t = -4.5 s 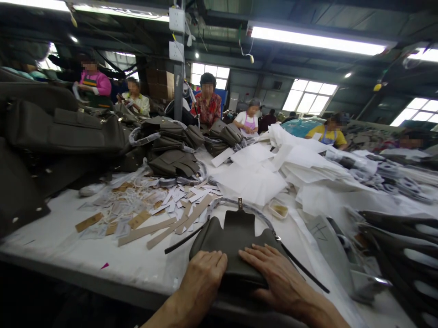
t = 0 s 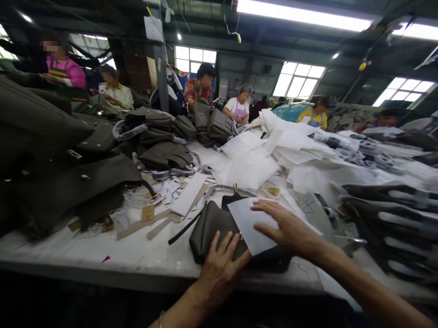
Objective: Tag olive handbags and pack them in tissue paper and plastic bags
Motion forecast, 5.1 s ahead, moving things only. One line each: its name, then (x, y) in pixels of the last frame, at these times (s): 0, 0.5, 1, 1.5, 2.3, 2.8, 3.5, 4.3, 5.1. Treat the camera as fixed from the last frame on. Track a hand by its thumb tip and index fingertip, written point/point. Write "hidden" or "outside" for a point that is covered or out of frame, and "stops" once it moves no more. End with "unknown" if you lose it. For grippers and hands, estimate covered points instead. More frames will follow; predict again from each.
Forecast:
white tissue sheet: (264, 224) (276, 225) (244, 231) (256, 230) (244, 224) (242, 224) (240, 223) (240, 224) (242, 235)
left hand: (242, 265)/(253, 249) (242, 265)/(253, 248) (240, 264)/(251, 253) (241, 265)/(250, 248) (243, 242)/(246, 242) (235, 234)/(235, 235) (239, 243)/(239, 244) (237, 243)/(236, 239) (232, 223)/(232, 220)
right hand: (260, 228)/(252, 213) (281, 254)/(265, 236) (226, 258)/(221, 222) (245, 246)/(238, 241) (238, 258)/(231, 240) (246, 240)/(241, 243) (242, 238)/(240, 241) (242, 243)/(236, 241) (236, 221)/(234, 220)

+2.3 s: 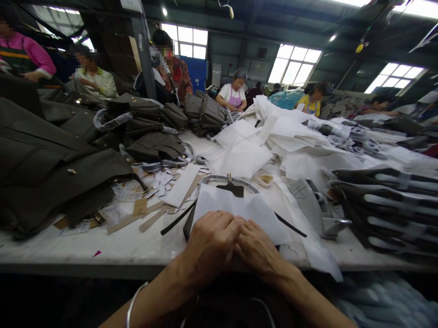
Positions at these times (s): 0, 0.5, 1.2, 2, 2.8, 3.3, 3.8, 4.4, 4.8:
white tissue sheet: (236, 213) (234, 212) (232, 211) (231, 211) (232, 223) (232, 225) (234, 224) (235, 226) (229, 227)
left hand: (235, 230)/(238, 230) (228, 223)/(229, 223) (233, 231)/(233, 231) (231, 231)/(229, 227) (226, 212)/(226, 209) (226, 204)/(221, 205) (226, 201)/(221, 206) (224, 202)/(219, 205) (212, 202)/(219, 198)
right hand: (232, 245)/(225, 229) (239, 228)/(234, 231) (236, 226)/(234, 228) (235, 231)/(230, 228) (229, 209)/(228, 209) (232, 203)/(237, 208) (233, 198)/(237, 209) (244, 190)/(240, 185) (231, 204)/(238, 208)

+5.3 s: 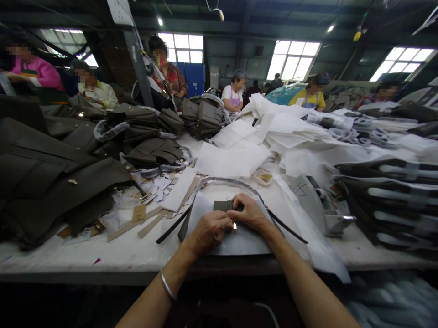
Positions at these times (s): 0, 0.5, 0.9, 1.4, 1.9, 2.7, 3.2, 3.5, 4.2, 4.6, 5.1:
white folded foam pad: (179, 189) (179, 189) (179, 189) (179, 189) (179, 189) (179, 189) (179, 189) (179, 189) (171, 196) (206, 190) (224, 210)
left hand: (224, 225)/(233, 232) (226, 237)/(235, 241) (223, 240)/(236, 234) (220, 241)/(236, 235) (226, 241)/(233, 240) (173, 198)/(176, 192) (244, 243)/(244, 227) (244, 249)/(240, 230) unknown
right hand: (229, 212)/(236, 210) (230, 210)/(235, 211) (231, 229)/(227, 228) (232, 236)/(227, 231) (230, 230)/(229, 232) (230, 228)/(233, 234) (239, 227)/(232, 230) (239, 225)/(231, 228) (176, 188)/(172, 190) (212, 197)/(214, 200) (246, 225)/(234, 217)

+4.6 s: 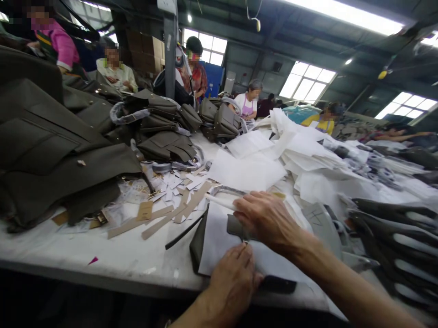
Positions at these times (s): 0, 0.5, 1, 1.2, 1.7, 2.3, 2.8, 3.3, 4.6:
white folded foam pad: (229, 202) (242, 227) (244, 247) (247, 251) (251, 254) (251, 256) (251, 251) (248, 250) (245, 242)
left hand: (261, 273)/(256, 254) (258, 276)/(258, 262) (251, 280)/(254, 277) (240, 263)/(244, 241) (238, 261)/(249, 250) (243, 286)/(247, 267) (245, 264)/(254, 249) (241, 261)/(257, 250) (247, 268)/(256, 254)
right hand: (237, 212)/(238, 215) (265, 249)/(252, 236) (252, 257)/(241, 240) (255, 257)/(241, 240) (264, 272)/(246, 246) (254, 277)/(246, 252) (254, 271)/(251, 248) (258, 281)/(252, 254) (283, 255)/(278, 252)

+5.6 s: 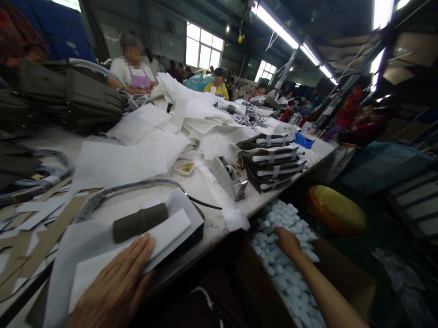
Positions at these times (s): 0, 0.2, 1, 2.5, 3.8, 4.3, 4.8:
olive handbag: (133, 248) (133, 248) (142, 247) (143, 243) (134, 250) (121, 253) (119, 251)
white tissue sheet: (123, 248) (123, 248) (135, 242) (137, 242) (125, 247) (111, 253) (108, 251)
white folded foam pad: (133, 255) (133, 256) (141, 244) (146, 244) (137, 242) (120, 255) (120, 257)
pale blue foam roll: hidden hidden (202, 260) (154, 260) (131, 275) (119, 285) (106, 292)
left hand: (149, 273)/(153, 243) (143, 273)/(153, 244) (139, 265)/(154, 243) (137, 270)/(153, 244) (136, 267)/(146, 245) (125, 275)/(138, 249) (106, 293)/(131, 258)
right hand: (281, 240)/(274, 234) (285, 244)/(275, 236) (250, 216)/(249, 219) (178, 254)/(150, 244) (160, 259)/(140, 249) (140, 269)/(126, 270) (184, 174)/(185, 167)

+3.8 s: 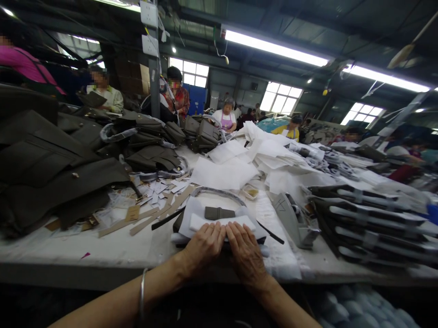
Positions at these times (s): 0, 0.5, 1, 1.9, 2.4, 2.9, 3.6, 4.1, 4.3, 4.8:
olive handbag: (219, 228) (215, 224) (214, 222) (211, 214) (210, 215) (211, 219) (213, 223) stops
white tissue sheet: (218, 222) (214, 220) (212, 218) (204, 208) (203, 209) (205, 213) (210, 219) stops
white folded foam pad: (222, 224) (215, 225) (214, 226) (205, 213) (203, 211) (209, 216) (213, 226) stops
pale blue foam roll: (216, 242) (212, 242) (207, 241) (211, 229) (213, 224) (215, 233) (210, 244) (205, 244) (205, 242) (209, 246)
clear tape strip: hidden hidden hidden hidden hidden hidden (242, 244) (236, 232) stops
left hand: (218, 240)/(225, 230) (216, 239)/(222, 229) (208, 240)/(218, 232) (196, 229)/(211, 216) (198, 226)/(208, 211) (202, 231)/(217, 219) (216, 240)/(222, 232) (220, 242)/(226, 234) (222, 244)/(234, 232) (226, 243)/(235, 233)
right hand: (233, 244)/(225, 228) (225, 240)/(218, 235) (250, 195)/(251, 190) (263, 252)/(262, 245) (271, 235)/(271, 240) unknown

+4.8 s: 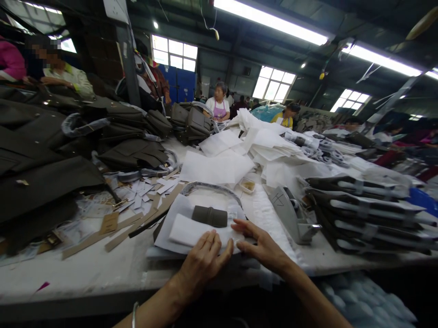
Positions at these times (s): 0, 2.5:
olive handbag: (207, 232) (195, 224)
white tissue sheet: (202, 228) (188, 219)
white folded foam pad: (204, 236) (186, 226)
pale blue foam roll: (202, 258) (199, 249)
left hand: (221, 252)/(232, 239) (194, 243)/(211, 230)

